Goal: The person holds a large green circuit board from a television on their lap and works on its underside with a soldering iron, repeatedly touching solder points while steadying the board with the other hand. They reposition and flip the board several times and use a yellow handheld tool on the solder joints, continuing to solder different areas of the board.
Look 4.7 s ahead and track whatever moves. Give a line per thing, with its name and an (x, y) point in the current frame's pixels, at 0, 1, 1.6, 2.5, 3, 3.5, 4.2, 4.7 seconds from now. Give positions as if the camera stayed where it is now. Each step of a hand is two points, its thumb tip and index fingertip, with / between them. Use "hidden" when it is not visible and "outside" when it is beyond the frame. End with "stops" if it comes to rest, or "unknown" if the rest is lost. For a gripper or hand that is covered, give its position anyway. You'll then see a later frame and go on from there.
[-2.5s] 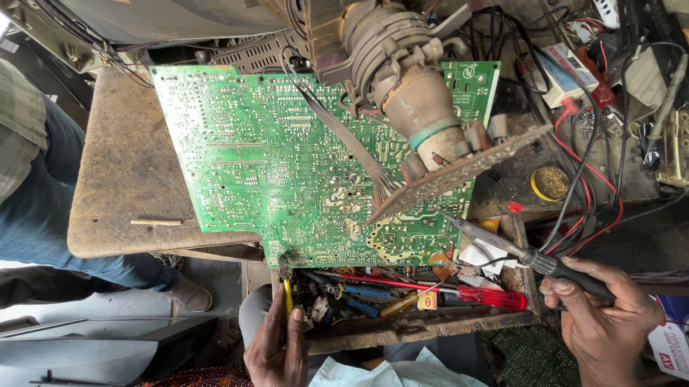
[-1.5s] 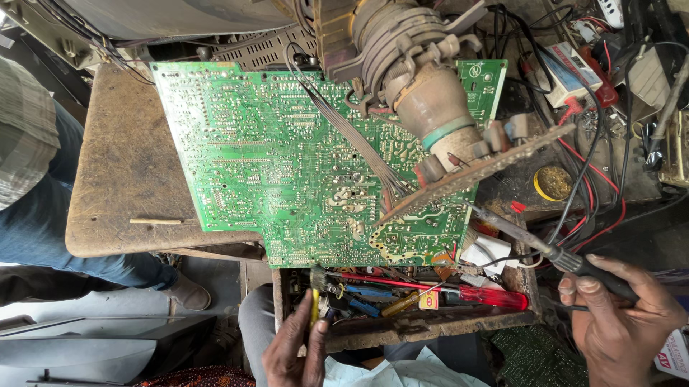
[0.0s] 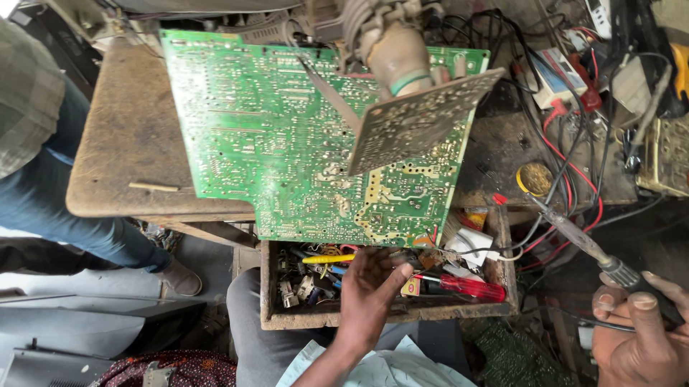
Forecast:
large green circuit board: (326, 142) (325, 155) (325, 156) (325, 161) (324, 161) (323, 160) (323, 160) (317, 157)
black-handled soldering iron: (606, 261) (478, 238) (545, 271) (454, 280) (453, 289) (442, 297) (441, 297) (428, 295)
left hand: (408, 266)/(392, 246) (359, 269)/(353, 253) (269, 268)/(317, 235) (265, 262)/(307, 229) (269, 262)/(305, 230) (265, 264)/(304, 229) stops
right hand: (639, 300)/(648, 297) (426, 277)/(447, 273) (545, 289)/(543, 275) (480, 287)/(484, 278) (477, 300)/(482, 293) (463, 315)/(469, 298) (451, 331)/(451, 304) (445, 313)/(450, 298)

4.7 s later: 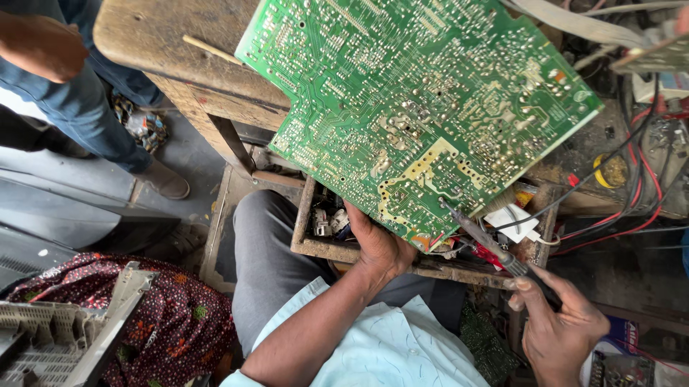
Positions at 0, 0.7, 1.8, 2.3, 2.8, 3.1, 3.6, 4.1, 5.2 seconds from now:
left hand: (348, 188)/(395, 164) (349, 194)/(393, 160) (343, 192)/(386, 158) (345, 198)/(388, 161) (341, 196)/(381, 159) (341, 197)/(380, 158) (339, 198)/(374, 161) (338, 198)/(374, 160) (339, 198)/(368, 163)
right hand: (523, 279)/(530, 267) (526, 279)/(534, 266) (521, 272)/(527, 265) (519, 274)/(523, 267) (517, 274)/(522, 266) (515, 274)/(525, 264) (521, 276)/(522, 270) (539, 288)/(537, 282) (519, 291)/(530, 276)

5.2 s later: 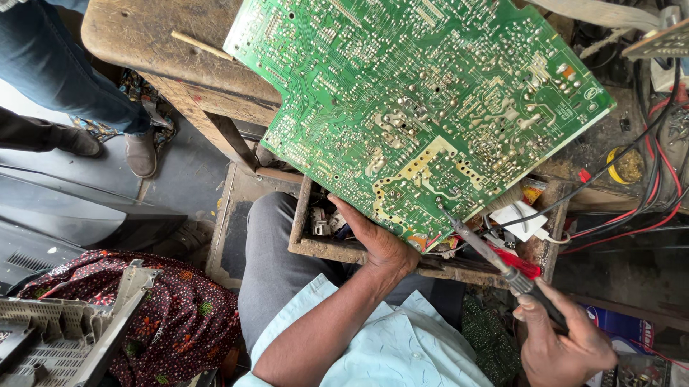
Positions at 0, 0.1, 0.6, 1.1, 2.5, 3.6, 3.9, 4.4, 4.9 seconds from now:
black-handled soldering iron: (508, 273) (506, 273) (503, 265) (502, 267) (495, 271) stops
left hand: (333, 199)/(364, 161) (334, 199)/(364, 161) (332, 201)/(367, 163) (331, 200)/(366, 163) (330, 202)/(369, 164) (395, 214)/(388, 194) (417, 219)/(402, 198) stops
right hand: (525, 297)/(537, 281) (527, 297)/(540, 282) (522, 286)/(529, 276) (522, 286)/(533, 272) (515, 291)/(522, 275) (510, 294)/(520, 278) (511, 292)/(521, 277) (510, 292)/(520, 277) (514, 287)/(518, 276)

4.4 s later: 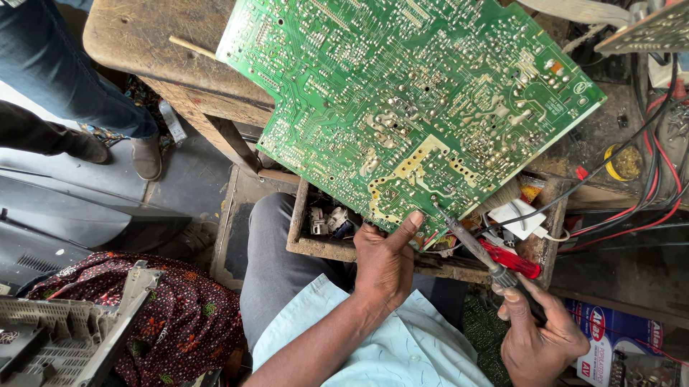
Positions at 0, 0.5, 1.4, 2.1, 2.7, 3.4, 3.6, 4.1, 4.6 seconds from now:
right hand: (510, 288)/(521, 273) (515, 283)/(519, 273) (528, 281)/(530, 274) (520, 274)/(535, 263) (518, 282)/(538, 257) (517, 282)/(534, 259) (514, 282)/(531, 261) (510, 283)/(531, 265) (515, 289)/(530, 269)

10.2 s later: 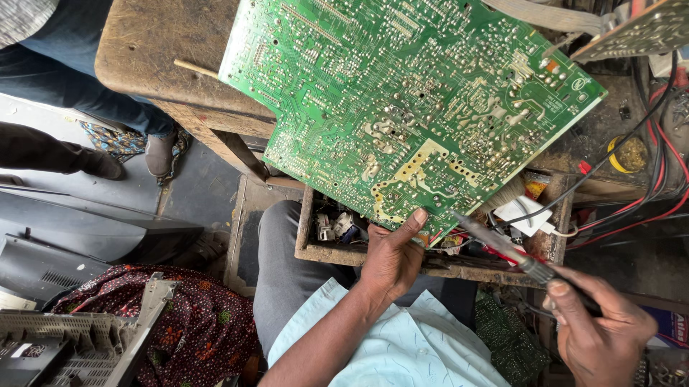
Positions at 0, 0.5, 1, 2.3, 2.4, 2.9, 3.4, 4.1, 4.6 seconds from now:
black-handled soldering iron: (526, 264) (515, 256) (507, 265) (500, 266) (499, 266) (498, 270) (520, 269) (507, 270) (504, 268)
right hand: (553, 281)/(556, 271) (542, 273)/(548, 262) (526, 287)/(540, 269) (520, 288)/(533, 273) (518, 288)/(531, 272) (515, 291)/(531, 277) (544, 291)/(549, 282) (532, 292)/(546, 274) (525, 289)/(541, 273)

